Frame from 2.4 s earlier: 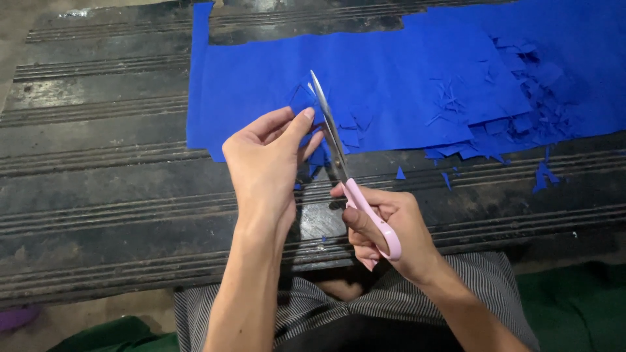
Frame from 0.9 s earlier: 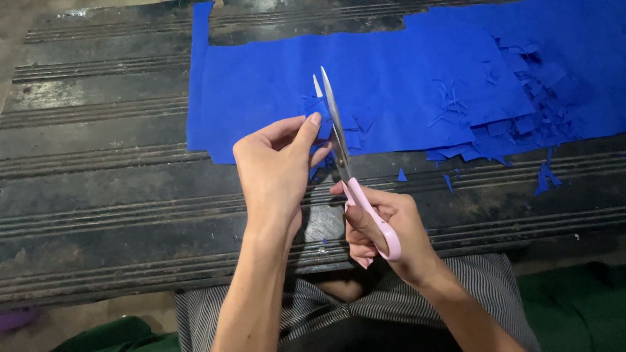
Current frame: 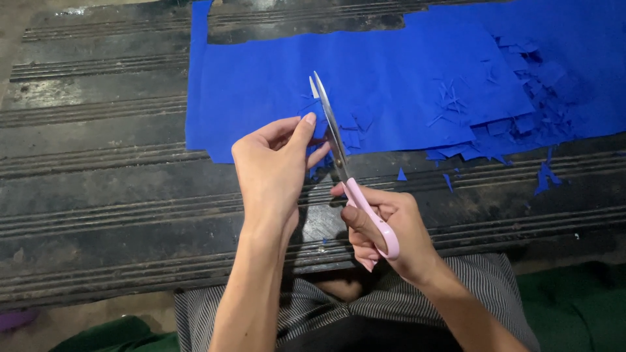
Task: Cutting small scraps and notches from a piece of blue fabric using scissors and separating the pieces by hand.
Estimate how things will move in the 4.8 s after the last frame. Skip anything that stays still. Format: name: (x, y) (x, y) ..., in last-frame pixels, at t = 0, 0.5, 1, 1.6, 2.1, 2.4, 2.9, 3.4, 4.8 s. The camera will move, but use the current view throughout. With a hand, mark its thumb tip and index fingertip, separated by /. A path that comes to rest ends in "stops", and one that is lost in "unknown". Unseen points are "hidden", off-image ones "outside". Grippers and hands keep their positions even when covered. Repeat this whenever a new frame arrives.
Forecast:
small blue fabric piece: (314, 115) (308, 113) (308, 99) (312, 111) stops
left hand: (316, 115)/(314, 117) (308, 121)/(310, 118) (305, 106)/(300, 100) (315, 114)/(308, 112) (319, 116)/(312, 114) (320, 115)/(313, 115) (319, 117)/(312, 116) (317, 117)/(312, 117) (313, 115)/(307, 109)
right hand: (341, 202)/(332, 203) (342, 199)/(335, 187) (346, 211)/(321, 193) (342, 216)/(319, 189) (351, 216)/(321, 188) (355, 215)/(323, 192) (349, 216)/(322, 190) (348, 215)/(323, 192) (348, 221)/(322, 195)

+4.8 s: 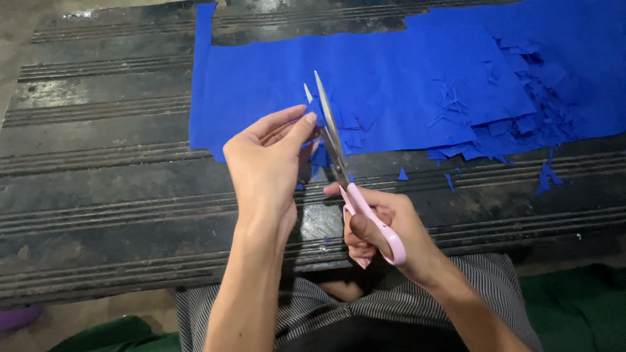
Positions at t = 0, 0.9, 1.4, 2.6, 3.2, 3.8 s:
pink-handled scissors: (347, 182) (351, 178) (350, 177) (390, 79) (391, 85) (397, 86)
small blue fabric piece: (314, 111) (321, 114) (320, 113) (343, 106) (337, 112) (339, 113)
left hand: (314, 114)/(309, 108) (324, 118)/(318, 116) (323, 117)/(317, 114) (331, 108)/(327, 104) (328, 111)/(324, 112) (338, 116)/(331, 114)
right hand: (349, 219)/(324, 194) (355, 210)/(328, 193) (350, 206)/(331, 196) (344, 121)/(370, 75) (347, 128)/(375, 88) (352, 127)/(378, 86)

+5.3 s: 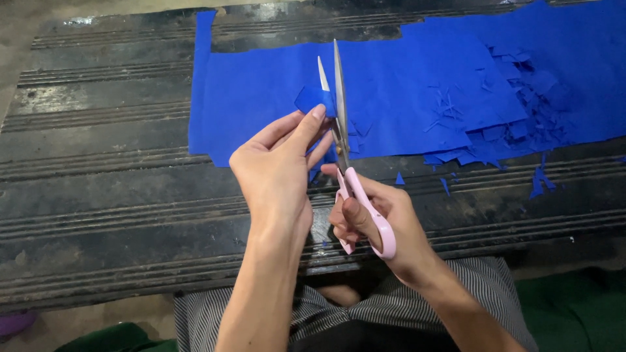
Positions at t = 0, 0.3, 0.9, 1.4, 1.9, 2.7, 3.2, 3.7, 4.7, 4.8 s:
pink-handled scissors: (347, 164) (348, 166) (349, 170) (349, 167) (350, 170) (348, 170) (346, 173) (351, 174) (345, 178) (345, 178)
small blue fabric piece: (315, 101) (316, 102) (319, 104) (320, 103) (320, 103) (318, 106) (315, 109) (314, 114) stops
right hand: (344, 201)/(321, 166) (346, 203)/(323, 168) (354, 207)/(321, 182) (352, 202)/(325, 179) (349, 204)/(329, 186) (345, 203)/(328, 188) (338, 204)/(326, 195) (353, 207)/(328, 185) (347, 214)/(324, 190) (345, 213)/(323, 191)

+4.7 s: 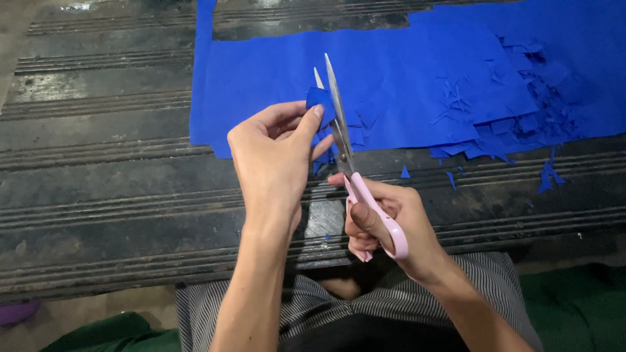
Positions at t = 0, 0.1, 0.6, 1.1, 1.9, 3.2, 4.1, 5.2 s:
pink-handled scissors: (350, 170) (350, 170) (350, 168) (351, 167) (353, 170) (349, 173) (352, 130) (381, 88)
small blue fabric piece: (321, 105) (321, 105) (317, 102) (320, 102) (322, 103) (314, 108) (315, 113) (295, 140)
left hand: (320, 105)/(318, 106) (321, 106)/(319, 106) (317, 105)/(313, 104) (321, 104)/(315, 104) (322, 105)/(318, 103) (317, 107)/(309, 110) (315, 110)/(312, 110) (299, 146)/(306, 126)
right hand: (352, 208)/(328, 183) (350, 206)/(327, 183) (351, 208)/(327, 184) (353, 203)/(327, 182) (354, 207)/(329, 183) (338, 207)/(330, 193) (327, 185)/(341, 167) (392, 135)/(395, 106)

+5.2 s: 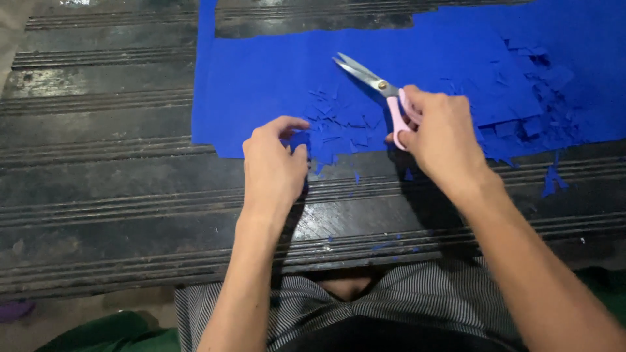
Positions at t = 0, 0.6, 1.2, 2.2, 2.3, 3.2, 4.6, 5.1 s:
small blue fabric piece: (298, 143) (295, 150) (298, 139) (335, 128) (338, 128) (338, 145) (285, 138) (325, 131)
left hand: (303, 148)/(310, 129) (305, 150)/(311, 144) (304, 140)/(306, 130) (330, 120)/(322, 116) (338, 122)/(330, 116) (330, 145)/(322, 121) (285, 142)/(272, 128) (324, 135)/(319, 125)
right hand: (396, 139)/(399, 110) (409, 146)/(408, 111) (371, 126)/(360, 102) (345, 131)/(344, 115) (351, 129)/(346, 117) (348, 158)/(350, 106) (312, 152)/(314, 140) (338, 122)/(348, 109)

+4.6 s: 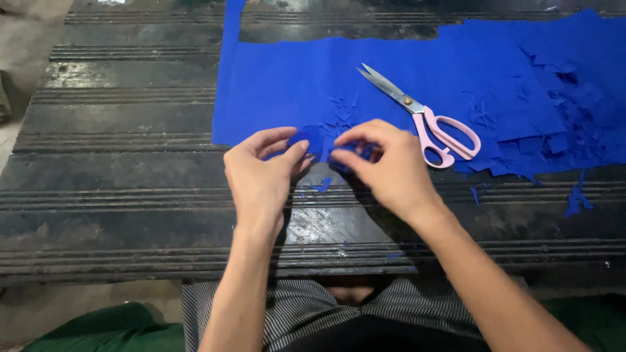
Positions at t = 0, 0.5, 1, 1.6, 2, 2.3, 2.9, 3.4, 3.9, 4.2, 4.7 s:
small blue fabric piece: (308, 141) (348, 135) (356, 153) (341, 149) (339, 149) (338, 141) (363, 137) (335, 144) (336, 147) (337, 147) (346, 138)
blue fabric scrap: hidden hidden hidden hidden hidden hidden hidden (369, 143) (369, 143) (371, 128) (364, 132)
left hand: (308, 144)/(295, 130) (347, 140)/(342, 129) (352, 158)/(346, 142) (334, 145)/(331, 137) (333, 146)/(327, 137) (329, 140)/(326, 132) (364, 131)/(359, 126) (323, 134)/(316, 131) (324, 140)/(317, 136) (325, 139)/(316, 135) (340, 132)/(332, 129)
right hand: (333, 155)/(336, 144) (362, 128)/(372, 115) (356, 152)/(367, 146) (392, 124)/(375, 115) (366, 131)/(369, 119) (377, 118)/(380, 104) (361, 143)/(376, 129) (372, 145)/(370, 136) (368, 148)/(368, 135) (375, 134)/(374, 121) (357, 140)/(362, 117)

